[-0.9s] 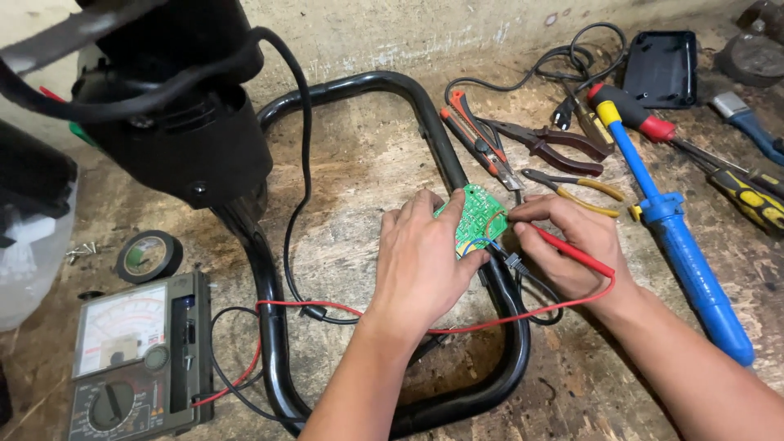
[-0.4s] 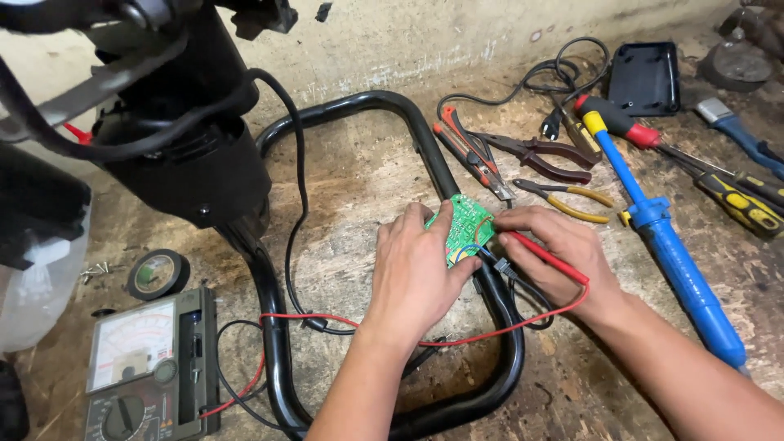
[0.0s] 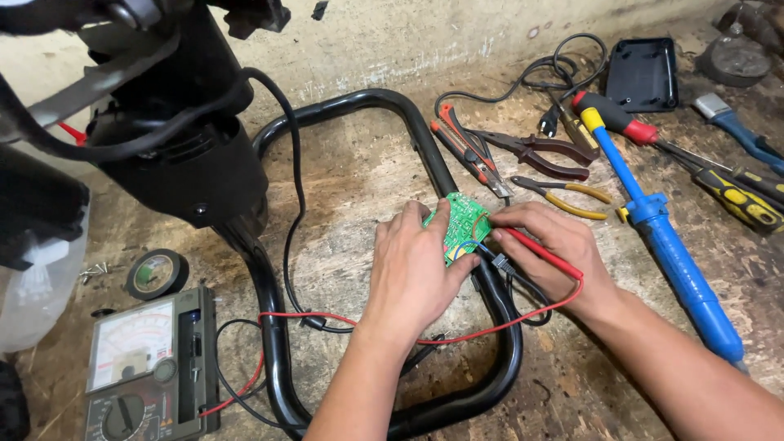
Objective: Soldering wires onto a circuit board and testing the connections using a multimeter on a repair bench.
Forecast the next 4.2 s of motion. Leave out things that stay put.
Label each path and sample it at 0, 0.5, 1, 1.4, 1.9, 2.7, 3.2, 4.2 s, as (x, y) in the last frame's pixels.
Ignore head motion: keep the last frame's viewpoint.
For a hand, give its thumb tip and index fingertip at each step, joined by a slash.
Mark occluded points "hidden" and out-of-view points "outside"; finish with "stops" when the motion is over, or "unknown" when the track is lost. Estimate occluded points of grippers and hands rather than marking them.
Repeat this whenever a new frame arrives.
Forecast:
green circuit board: (461, 225) (459, 225) (464, 223) (464, 222) (468, 214) (479, 219) (469, 221) (466, 223)
red multimeter probe: (540, 251) (535, 254) (550, 251) (543, 252) (557, 243) (558, 237) (562, 244) (558, 247)
left hand: (474, 265)/(445, 205) (473, 264)/(445, 205) (474, 263)/(445, 199) (470, 264)/(442, 194) (437, 249)/(455, 189) (445, 252)/(468, 190) (473, 261)/(449, 196) (473, 263)/(446, 198)
right hand: (495, 231)/(487, 223) (490, 231)/(480, 225) (498, 226)/(494, 223) (494, 230)/(489, 224) (511, 218)/(513, 213) (510, 214)/(505, 213) (506, 219)/(504, 221) (507, 222)/(501, 223)

